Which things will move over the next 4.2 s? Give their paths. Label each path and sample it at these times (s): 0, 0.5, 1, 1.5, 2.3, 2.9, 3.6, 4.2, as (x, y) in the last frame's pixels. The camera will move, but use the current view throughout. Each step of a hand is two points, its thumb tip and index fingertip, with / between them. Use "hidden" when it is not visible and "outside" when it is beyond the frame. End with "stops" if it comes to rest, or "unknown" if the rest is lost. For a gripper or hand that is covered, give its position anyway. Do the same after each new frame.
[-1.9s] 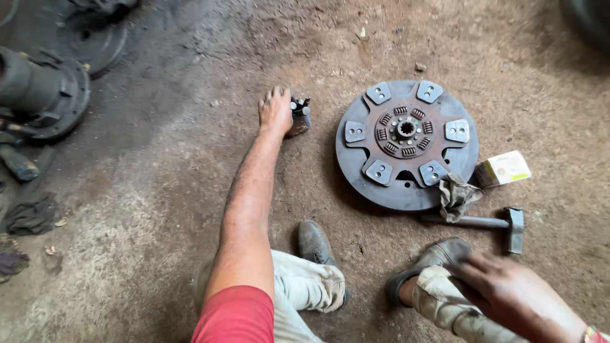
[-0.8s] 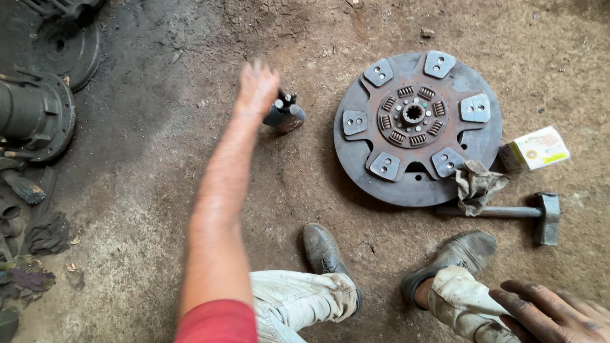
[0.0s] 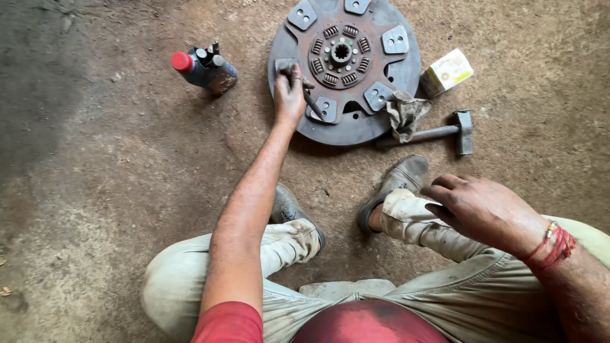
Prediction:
six-pad clutch disc: (341, 53) (343, 54) (344, 54) (353, 52) (351, 52) (351, 54) (351, 55) (346, 54)
steel punch: (311, 101) (296, 101) (262, 99) (274, 113) (265, 91) (265, 94) (266, 96) (278, 116)
left hand: (299, 60)/(303, 70) (300, 106)/(293, 89) (295, 89)/(279, 46) (301, 100)/(288, 68) (302, 98)/(285, 44) (301, 103)/(288, 50) (303, 103)/(286, 53) (317, 114)/(285, 72)
right hand: (433, 217)/(417, 193) (378, 112)/(385, 84) (365, 109)/(378, 73) (393, 96)/(394, 61) (371, 108)/(387, 71) (373, 114)/(389, 80) (376, 116)/(389, 81) (387, 96)/(385, 57)

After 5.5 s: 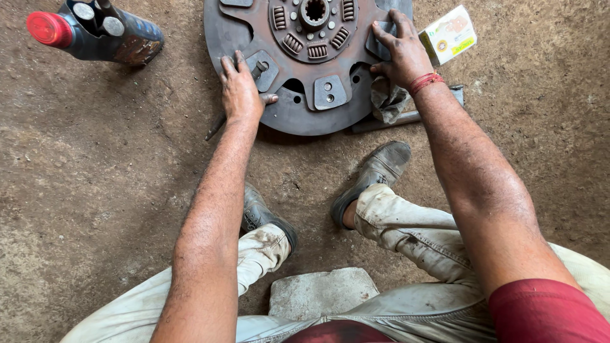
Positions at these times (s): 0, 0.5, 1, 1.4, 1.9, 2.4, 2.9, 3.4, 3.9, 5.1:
steel punch: (232, 105) (228, 103) (258, 92) (312, 82) (324, 81) (334, 73) (319, 55) (326, 79) (341, 80) (359, 72)
metal hammer: (416, 116) (416, 116) (416, 116) (416, 116) (425, 121) (561, 218) (587, 217) (499, 169) (478, 206) hidden
dirty grey rag: (389, 100) (389, 100) (397, 102) (564, 115) stops
left hand: (281, 99)/(231, 43) (277, 95)/(229, 38) (270, 86)/(257, 73) (321, 61)/(318, 69) (338, 82)/(334, 77) (344, 79)/(339, 72) (331, 46)/(328, 45) (346, 79)/(336, 78) (349, 87)/(352, 79) (356, 87)/(363, 74)
right hand: (365, 69)/(365, 15) (366, 68)/(364, 18) (401, 87)/(404, 81) (449, 107)/(458, 108) (400, 96)/(404, 105) (513, 140)/(505, 140) (467, 222)/(467, 233) (439, 219)/(440, 229) (428, 222)/(431, 228) outside

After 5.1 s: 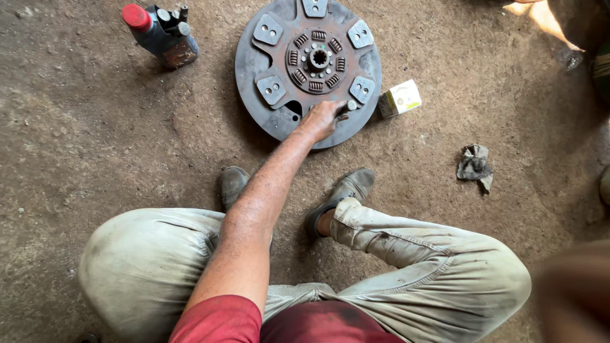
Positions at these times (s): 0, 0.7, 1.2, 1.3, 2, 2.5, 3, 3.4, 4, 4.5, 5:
steel punch: (344, 110) (337, 108) (343, 114) (342, 110) (339, 114) (335, 112) (334, 111) (348, 99) (304, 186) (302, 194) (302, 194)
metal hammer: hidden (525, 153) (542, 207) (537, 192) (375, 129) (374, 129) (401, 116) (410, 133) (401, 165) (383, 176) (383, 176)
left hand: (341, 120)/(347, 112) (337, 120)/(339, 112) (337, 121)/(342, 116) (340, 120)/(339, 118) (341, 118)/(344, 112) (334, 114)/(342, 106) (336, 115)/(333, 112) (341, 98)/(345, 99) (306, 189)/(303, 186) (278, 110)/(260, 85) (260, 97)/(257, 74)
right hand: outside/(589, 219) (429, 165)/(427, 171) (541, 205)/(500, 209) (582, 210)/(520, 208) (383, 161)/(377, 188) (383, 166)/(375, 188) (400, 154)/(391, 183) (395, 155)/(393, 160) (372, 172)/(390, 174) (356, 96)/(369, 74) (343, 99)/(363, 83)

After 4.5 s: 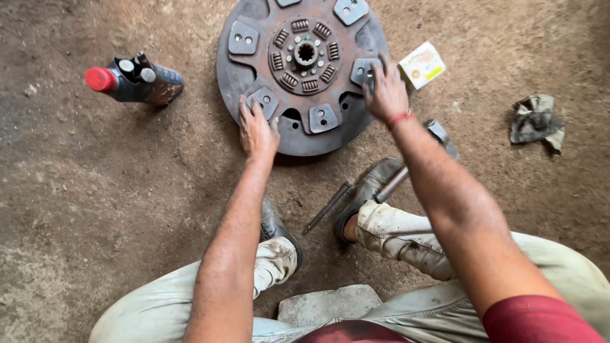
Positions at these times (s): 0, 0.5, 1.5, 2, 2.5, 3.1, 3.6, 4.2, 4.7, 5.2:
left hand: (278, 118)/(253, 98) (259, 108)/(249, 85) (276, 109)/(251, 71) (278, 114)/(251, 74) (275, 119)/(255, 76) (275, 119)/(251, 74) (277, 124)/(253, 81) (274, 117)/(251, 74) (278, 123)/(253, 79) (274, 118)/(254, 77)
right hand: (360, 82)/(370, 53) (347, 88)/(367, 63) (356, 84)/(360, 49) (352, 86)/(359, 38) (353, 98)/(359, 47) (355, 94)/(357, 42) (357, 99)/(361, 50) (356, 95)/(358, 42) stops

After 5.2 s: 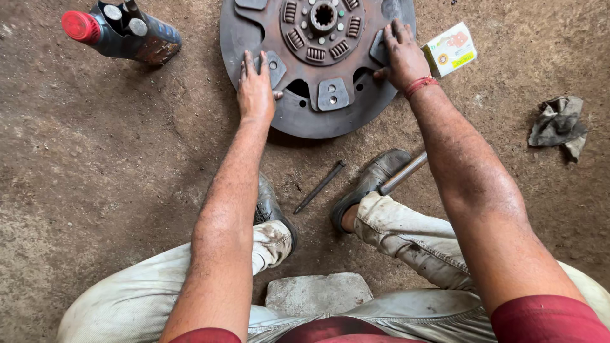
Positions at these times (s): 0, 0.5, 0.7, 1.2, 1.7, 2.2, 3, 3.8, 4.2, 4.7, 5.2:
steel punch: (319, 187) (319, 187) (319, 187) (319, 187) (319, 187) (328, 178) (349, 133) (351, 97) (352, 89) (359, 87) (349, 93)
metal hammer: (417, 162) (417, 162) (417, 162) (417, 162) (417, 162) (433, 152) (451, 153) (436, 148) (405, 143) (442, 139) (493, 134)
left hand: (279, 93)/(261, 43) (282, 94)/(258, 40) (282, 97)/(258, 42) (285, 98)/(260, 46) (285, 98)/(261, 50) (325, 169)/(327, 168) (359, 111)/(347, 109) (348, 95)/(360, 79) (350, 93)/(363, 71) (346, 93)/(367, 75) (352, 95)/(362, 74)
right hand: (373, 76)/(384, 17) (371, 76)/(383, 17) (371, 78)/(383, 21) (373, 80)/(384, 22) (374, 80)/(385, 23) (420, 131)/(454, 144) (428, 136)/(432, 137) (407, 197)/(412, 190) (401, 195)/(401, 185) outside (454, 202)/(443, 195)

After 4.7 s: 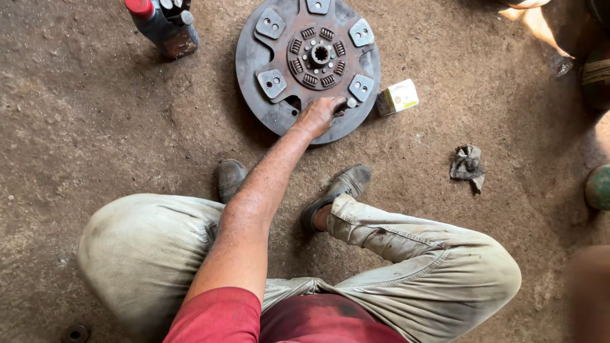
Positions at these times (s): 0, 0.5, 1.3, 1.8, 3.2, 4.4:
steel punch: (343, 107) (337, 107) (332, 110) (331, 111) (323, 83) (292, 186)
metal hammer: (412, 117) (442, 110) (374, 128) (373, 125) (388, 119) (381, 182)
left hand: (329, 114)/(346, 104) (334, 115)/(344, 100) (329, 117)/(341, 106) (330, 115)/(337, 107) (319, 72)/(318, 80) (253, 107)/(250, 94)
right hand: (510, 221)/(504, 211) (412, 181)/(404, 178) (390, 163)/(379, 187) (381, 164)/(372, 188) (383, 154)/(370, 170) (331, 183)/(332, 170)

